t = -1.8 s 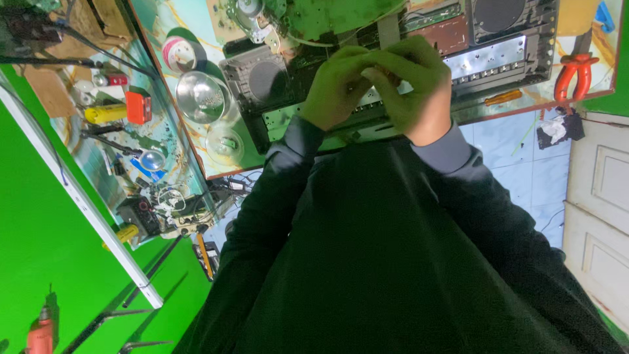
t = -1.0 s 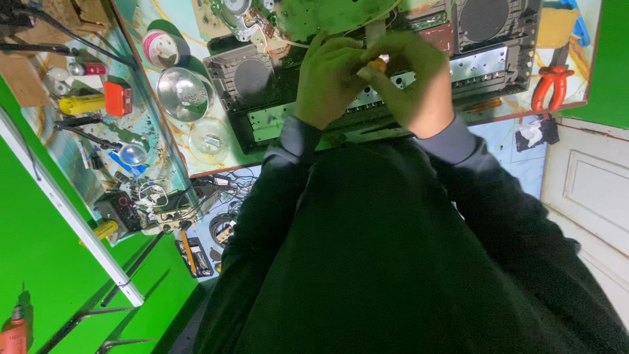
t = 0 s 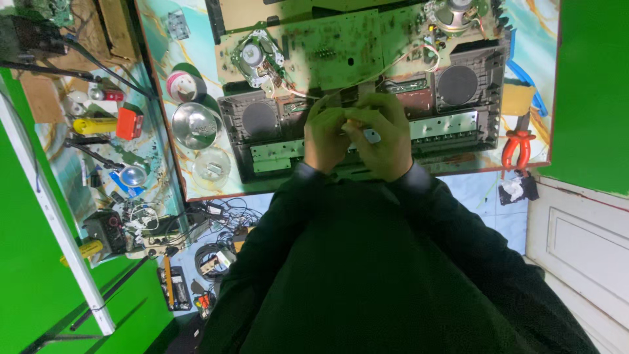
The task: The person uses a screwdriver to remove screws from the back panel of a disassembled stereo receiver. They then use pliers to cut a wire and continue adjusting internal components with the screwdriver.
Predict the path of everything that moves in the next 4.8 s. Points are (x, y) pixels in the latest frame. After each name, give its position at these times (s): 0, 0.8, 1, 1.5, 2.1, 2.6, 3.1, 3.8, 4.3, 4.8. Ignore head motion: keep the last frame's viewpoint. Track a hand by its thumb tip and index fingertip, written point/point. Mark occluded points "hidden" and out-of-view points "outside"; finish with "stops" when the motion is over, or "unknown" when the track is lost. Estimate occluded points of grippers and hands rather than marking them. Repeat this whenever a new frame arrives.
long screwdriver with orange and black handle: (353, 123) (360, 110) (362, 110) (363, 107) (355, 117) (355, 119) (360, 107) (368, 108) (384, 108) (416, 91)
left hand: (352, 124)/(357, 114) (360, 119)/(362, 102) (364, 120)/(359, 95) (359, 121)/(363, 100) (363, 123)/(361, 107) (366, 122)/(369, 98) (369, 109)/(368, 91) (383, 120)/(375, 105) (339, 118)/(338, 110) (342, 132)/(338, 121)
right hand: (351, 128)/(352, 112) (362, 112)/(357, 100) (359, 113)/(359, 92) (370, 112)/(363, 95) (349, 117)/(345, 104) (353, 119)/(351, 106) (359, 106)/(362, 95) (376, 121)/(373, 117) (355, 126)/(355, 120) (358, 117)/(358, 114)

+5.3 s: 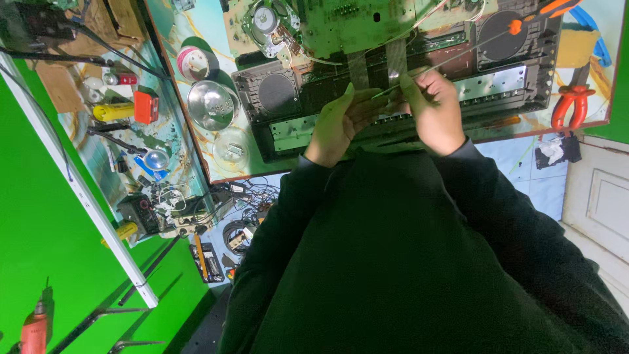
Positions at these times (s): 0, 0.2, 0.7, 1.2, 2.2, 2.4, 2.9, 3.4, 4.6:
long screwdriver with orange and black handle: (491, 38) (499, 52) (522, 90) (497, 117) hidden hidden outside outside outside
left hand: (346, 88)/(375, 91) (353, 95)/(378, 95) (378, 109)/(389, 105) (526, 162)/(539, 161) outside outside outside outside outside
right hand: (403, 80)/(408, 90) (408, 88)/(404, 91) (432, 111)/(424, 117) (501, 189)/(502, 210) outside outside outside outside outside

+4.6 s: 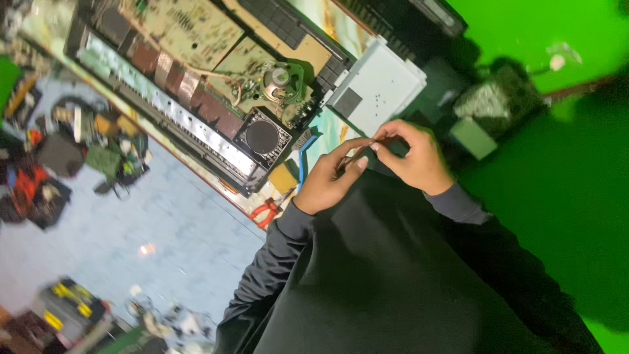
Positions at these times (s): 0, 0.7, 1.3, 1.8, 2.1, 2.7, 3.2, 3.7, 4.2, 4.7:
long screwdriver with orange and black handle: (339, 169) (374, 167) (377, 128) (416, 128) (366, 148) (297, 167) (289, 167) (269, 162) (202, 170) (166, 106)
left hand: (363, 164)/(369, 145) (369, 133)/(373, 129) (315, 135)/(328, 125) (377, 156)/(389, 150) (326, 187)/(333, 183) (272, 211)/(276, 209) (260, 205)/(267, 208) (231, 201)/(242, 209) (158, 198)/(164, 201) (113, 115)/(122, 129)
right hand: (376, 145)/(378, 136) (393, 112)/(387, 108) (398, 125)/(390, 124) (435, 106)/(432, 111) (381, 123)/(380, 131) (300, 152)/(298, 154) (290, 159)/(288, 161) (274, 159)/(272, 159) (212, 167)/(211, 167) (170, 107)/(169, 107)

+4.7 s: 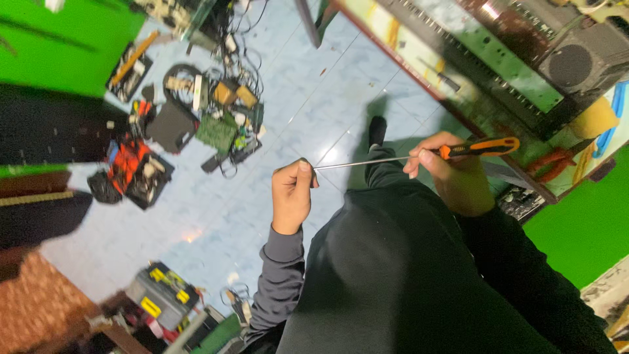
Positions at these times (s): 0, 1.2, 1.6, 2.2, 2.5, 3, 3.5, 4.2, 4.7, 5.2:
long screwdriver with orange and black handle: (421, 156) outside (465, 5) outside outside outside outside outside outside outside
left hand: (306, 163)/(312, 184) outside outside outside outside outside outside outside outside outside
right hand: (424, 156)/(419, 155) outside outside outside outside outside outside outside outside outside

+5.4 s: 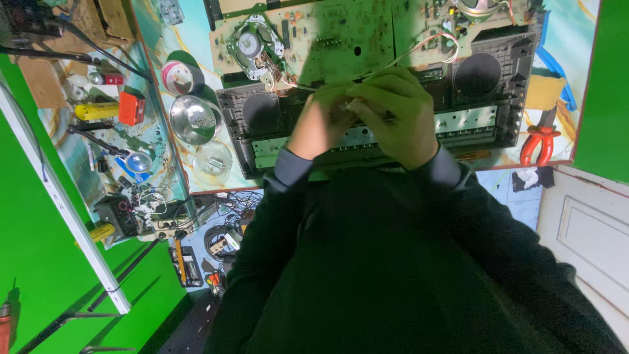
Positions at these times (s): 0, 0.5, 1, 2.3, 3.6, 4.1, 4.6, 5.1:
long screwdriver with orange and black handle: (356, 102) (354, 93) (340, 89) (358, 110) (343, 100) (341, 95) (343, 85) (340, 90)
left hand: (353, 114)/(357, 92) (350, 106)/(351, 83) (337, 102)/(338, 94) (355, 120)/(355, 92) (346, 108)/(347, 84) (342, 99)/(343, 71) (341, 101)/(347, 69) (341, 95)/(341, 66)
right hand: (354, 102)/(353, 85) (356, 98)/(345, 82) (351, 95)/(347, 83) (367, 111)/(362, 98) (354, 101)/(342, 88) (344, 96)/(344, 75) (343, 84)/(340, 66) (342, 89)/(335, 76)

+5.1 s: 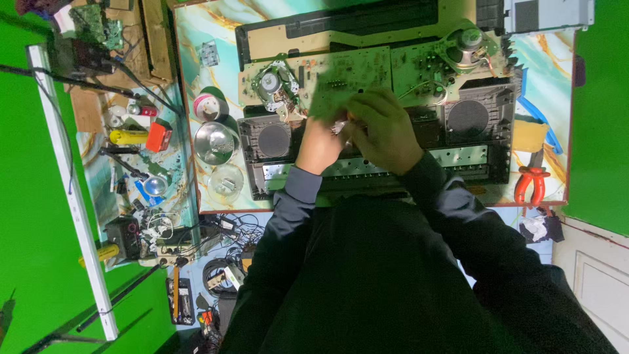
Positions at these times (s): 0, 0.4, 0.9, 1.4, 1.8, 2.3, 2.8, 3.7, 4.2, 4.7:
long screwdriver with orange and black handle: (352, 118) (351, 120) (348, 122) (356, 118) (358, 119) (362, 122) (356, 118) (369, 134) (390, 115) (388, 114)
left hand: (352, 124)/(353, 100) (357, 131)/(355, 114) (351, 128)/(354, 116) (355, 132)/(357, 125) (358, 134)/(359, 123) (358, 133)/(358, 117) (353, 132)/(351, 110) (376, 138)/(364, 120) (332, 146)/(335, 135) (338, 156)/(341, 140)
right hand: (353, 116)/(348, 105) (354, 128)/(346, 101) (347, 125)/(340, 109) (352, 118)/(352, 104) (357, 117)/(351, 101) (358, 127)/(352, 112) (355, 124)/(361, 102) (363, 153)/(360, 146) (359, 135)/(357, 128) (360, 136)/(358, 130)

